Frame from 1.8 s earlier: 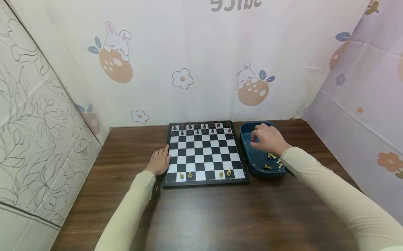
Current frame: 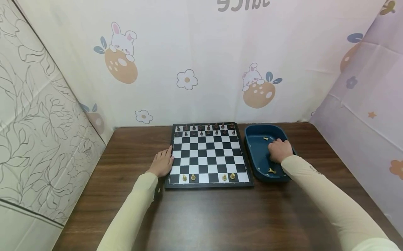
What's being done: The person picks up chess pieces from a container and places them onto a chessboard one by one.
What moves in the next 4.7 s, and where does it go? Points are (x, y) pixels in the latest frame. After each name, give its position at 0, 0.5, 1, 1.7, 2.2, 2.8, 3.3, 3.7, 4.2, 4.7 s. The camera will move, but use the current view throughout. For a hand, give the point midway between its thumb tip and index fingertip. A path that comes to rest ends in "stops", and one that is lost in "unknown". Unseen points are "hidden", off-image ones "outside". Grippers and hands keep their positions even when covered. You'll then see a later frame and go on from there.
gold chess king: hidden hidden (268, 155) (251, 148) (232, 156) (216, 172) (214, 175) stops
right hand: (278, 154) (279, 151) (276, 151) (259, 146) (238, 156) (222, 171) (219, 177) (224, 169) (247, 151) (266, 153)

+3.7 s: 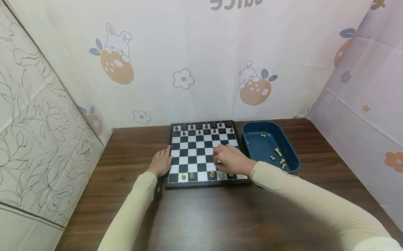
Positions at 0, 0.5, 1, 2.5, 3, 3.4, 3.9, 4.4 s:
gold chess pawn: (272, 158) hidden hidden hidden hidden (261, 149) (250, 149) (242, 155)
right hand: (222, 167) (244, 148) (263, 150) (277, 156) (276, 155) (268, 149) (258, 149) (248, 154)

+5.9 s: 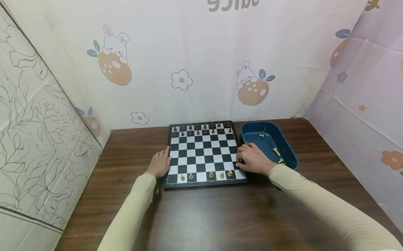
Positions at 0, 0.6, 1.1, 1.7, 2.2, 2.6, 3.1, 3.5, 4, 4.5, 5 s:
gold chess rook: (269, 167) (269, 167) (269, 167) (269, 167) (268, 166) (269, 166) (268, 165) (266, 162) (261, 157) (257, 155) (248, 163)
right hand: (245, 165) (250, 153) (263, 149) (275, 167) (278, 170) (278, 169) (278, 167) (274, 162) (270, 157) (266, 156) (256, 164)

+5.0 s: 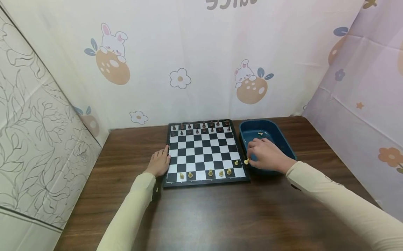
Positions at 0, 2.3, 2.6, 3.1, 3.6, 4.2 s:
gold chess rook: (247, 162) (239, 171) stops
right hand: (255, 162) (254, 151) (261, 145) (268, 143) (278, 148) (282, 151)

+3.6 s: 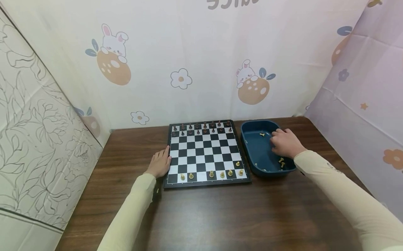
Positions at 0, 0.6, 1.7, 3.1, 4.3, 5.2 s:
gold chess queen: hidden hidden (274, 149) (260, 138) (234, 145) (208, 166)
right hand: (280, 149) (284, 152) (284, 148) (271, 137) (242, 144) (214, 163)

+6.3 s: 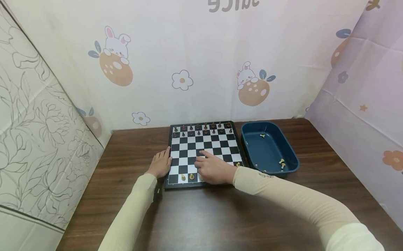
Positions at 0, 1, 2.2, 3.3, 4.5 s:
gold chess pawn: (262, 136) (262, 136) hidden (249, 135) (248, 145)
right hand: (207, 175) (239, 149) (257, 141) (256, 143) (256, 146)

